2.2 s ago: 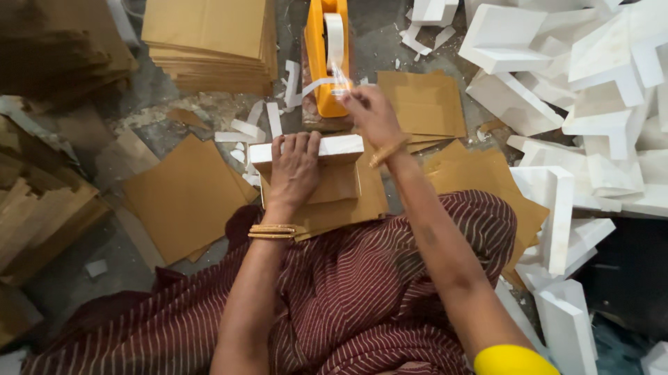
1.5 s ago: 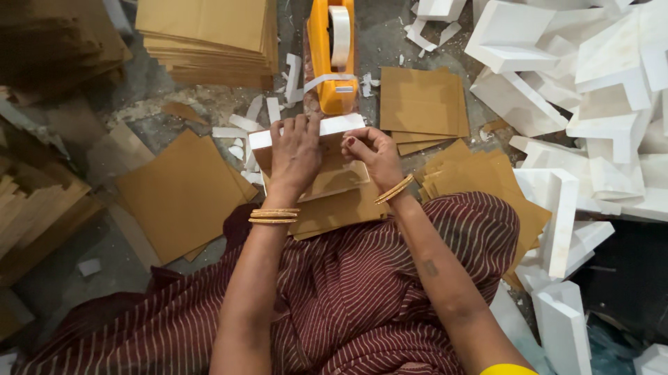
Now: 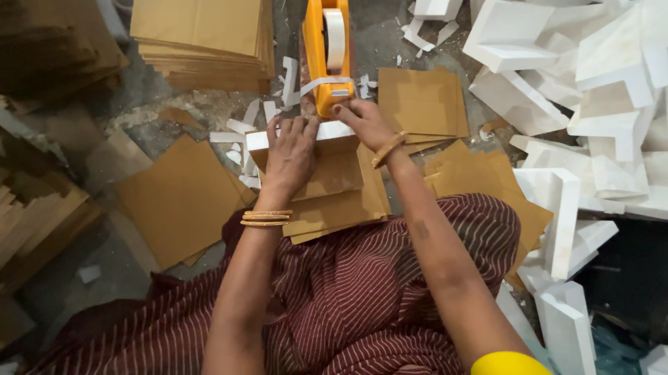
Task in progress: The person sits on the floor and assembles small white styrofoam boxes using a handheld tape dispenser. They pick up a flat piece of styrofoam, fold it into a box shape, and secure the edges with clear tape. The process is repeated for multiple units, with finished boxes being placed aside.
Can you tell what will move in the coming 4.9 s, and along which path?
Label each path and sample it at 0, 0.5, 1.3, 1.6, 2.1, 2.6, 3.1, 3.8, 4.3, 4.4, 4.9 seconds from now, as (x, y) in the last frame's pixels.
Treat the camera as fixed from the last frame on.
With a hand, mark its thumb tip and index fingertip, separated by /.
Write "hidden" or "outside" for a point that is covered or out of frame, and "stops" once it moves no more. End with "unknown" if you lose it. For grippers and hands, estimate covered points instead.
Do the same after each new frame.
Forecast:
cardboard-lined styrofoam corner piece: (316, 158) (319, 176) (340, 170) (351, 159) (347, 161) (371, 151) (373, 149) (365, 157) (379, 184) stops
left hand: (303, 145)/(315, 117) (310, 171)/(320, 143) (298, 161)/(314, 138) (314, 163)/(311, 137) (315, 160)/(315, 134) (328, 152)/(326, 124) (341, 149)/(330, 126) (319, 158)/(325, 126) (326, 179)/(336, 159) (325, 181)/(336, 162) (341, 192)/(334, 146)
right hand: (339, 110)/(335, 111) (343, 142)/(331, 135) (382, 171)/(379, 141) (396, 134)/(383, 111) (344, 84)/(345, 88) (339, 159)/(337, 157) (341, 162)/(345, 158) (331, 119)/(337, 119) (357, 154)/(360, 146) (362, 152)/(367, 139) (361, 189)/(363, 162)

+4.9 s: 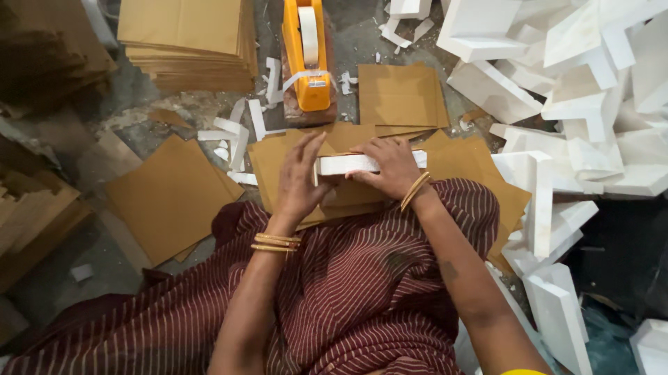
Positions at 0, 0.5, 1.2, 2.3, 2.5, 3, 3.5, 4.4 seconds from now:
cardboard-lined styrofoam corner piece: (365, 172) (365, 170) (431, 96) hidden hidden hidden hidden hidden
white styrofoam corner piece: (481, 29) (481, 29) (481, 29) (481, 29) (477, 28) (353, 102) (282, 150) (267, 145)
left hand: (333, 180)/(323, 134) (345, 178)/(327, 129) (315, 168)/(303, 145) (314, 176)/(309, 149) (315, 178)/(309, 151) (294, 155)/(305, 148) (280, 173)/(277, 156) (270, 173)/(260, 155)
right hand: (353, 177)/(354, 151) (349, 175)/(352, 155) (439, 113)/(448, 104) (478, 57)/(493, 54) (476, 47)/(474, 48) (394, 165)/(392, 131) (343, 218)/(343, 190) (331, 202)/(338, 191)

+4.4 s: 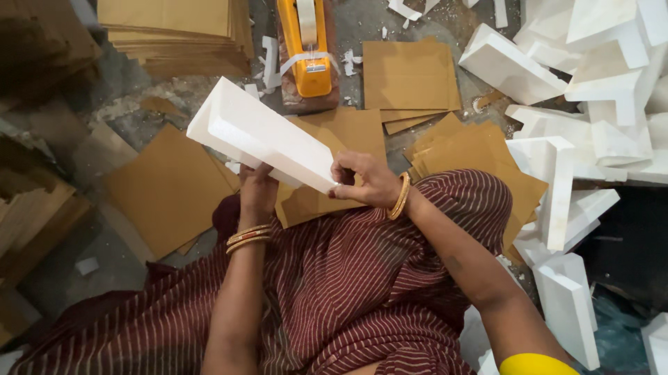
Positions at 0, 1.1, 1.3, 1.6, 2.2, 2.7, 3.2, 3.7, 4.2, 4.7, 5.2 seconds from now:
white styrofoam corner piece: (265, 135) (394, 90) (367, 148) (422, 82) (351, 177) (347, 185) (346, 192) (313, 175) (325, 165) (309, 140) (307, 126)
large brown cardboard sheet: (339, 141) (339, 141) (339, 141) (339, 141) (342, 138) (328, 149) (338, 147) (346, 144) (316, 128) hidden hidden
small brown cardboard sheet: (406, 76) (406, 76) (406, 76) (406, 76) (406, 76) (406, 76) (406, 76) (406, 76) (406, 76) (406, 76) (395, 58)
left hand: (271, 161)/(260, 143) (308, 170)/(301, 151) (302, 168)/(294, 152) (307, 171)/(299, 155) (291, 135)/(297, 118) (288, 139)/(294, 124) (309, 155)/(309, 134) (303, 134)/(304, 121) (306, 160)/(304, 137) (296, 141)/(289, 110) (288, 133)/(290, 112)
right hand: (334, 192)/(341, 180) (432, 118)/(446, 97) (405, 149)/(409, 122) (451, 111)/(469, 89) (385, 163)/(377, 143) (381, 171)/(373, 152) (383, 175)/(371, 154) (349, 162)/(337, 143) (352, 145)/(356, 104) (379, 114)/(375, 93) (407, 76)/(413, 22)

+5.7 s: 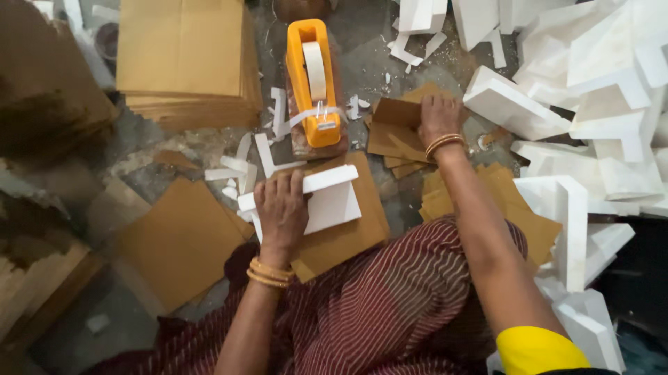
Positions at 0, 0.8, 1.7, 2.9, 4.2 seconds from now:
white styrofoam corner piece: (315, 200) (303, 180) (306, 196) (310, 189) (304, 185)
small brown cardboard sheet: (402, 125) (302, 221) (312, 226) (323, 216) (316, 210)
left hand: (304, 190)/(298, 170) (295, 190)/(293, 167) (294, 191)/(300, 176) (307, 188)/(308, 166) (296, 178)/(299, 166)
right hand: (423, 123)/(427, 99) (339, 221)/(328, 215) (327, 192)/(328, 156) (332, 190)/(338, 167) (347, 160)/(345, 162)

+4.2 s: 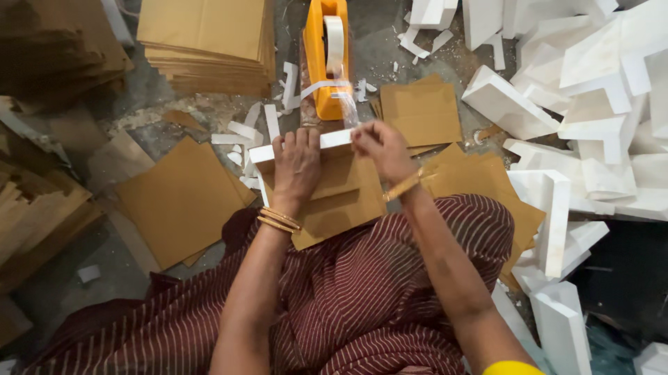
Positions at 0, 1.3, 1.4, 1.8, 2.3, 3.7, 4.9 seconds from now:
white styrofoam corner piece: (315, 156) (317, 158) (317, 157) (319, 153) (319, 157) (351, 163) (373, 151)
small brown cardboard sheet: (329, 175) (333, 173) (333, 174) (333, 168) (334, 172) (350, 180) (380, 167)
left hand: (308, 148)/(312, 137) (310, 146)/(316, 133) (311, 147)/(316, 132) (311, 147)/(314, 131) (313, 149)/(317, 133) (313, 161)/(314, 141) (326, 154)/(330, 131)
right hand: (359, 136)/(356, 138) (366, 124)/(358, 115) (350, 118)/(343, 119) (342, 110)/(340, 117) (341, 111)/(338, 115) (401, 156)/(382, 130) (341, 159)/(337, 158)

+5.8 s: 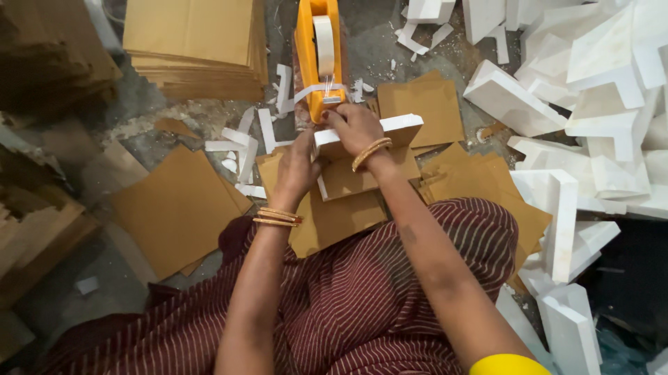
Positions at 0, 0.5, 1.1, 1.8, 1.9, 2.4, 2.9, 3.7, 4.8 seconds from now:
white styrofoam corner piece: (365, 146) (370, 174) (362, 177) (306, 172) (305, 171) (303, 172) (308, 167) (308, 168) (342, 169)
small brown cardboard sheet: (360, 172) (365, 192) (356, 193) (317, 188) (316, 187) (316, 187) (320, 185) (322, 185) (342, 185)
left hand: (326, 158)/(315, 134) (327, 174)/(322, 158) (339, 184)/(317, 153) (294, 165)/(299, 142) (295, 167)/(299, 143) (299, 165)/(301, 146) (303, 166)/(303, 144) (297, 165)/(305, 141) (295, 169)/(299, 146)
right hand: (326, 117)/(332, 119) (341, 151)/(341, 149) (360, 167)/(366, 139) (369, 123)/(361, 121) (358, 91)/(351, 90) (344, 140)/(344, 138) (343, 166)/(342, 166) (333, 118)/(328, 124) (401, 164)/(387, 139)

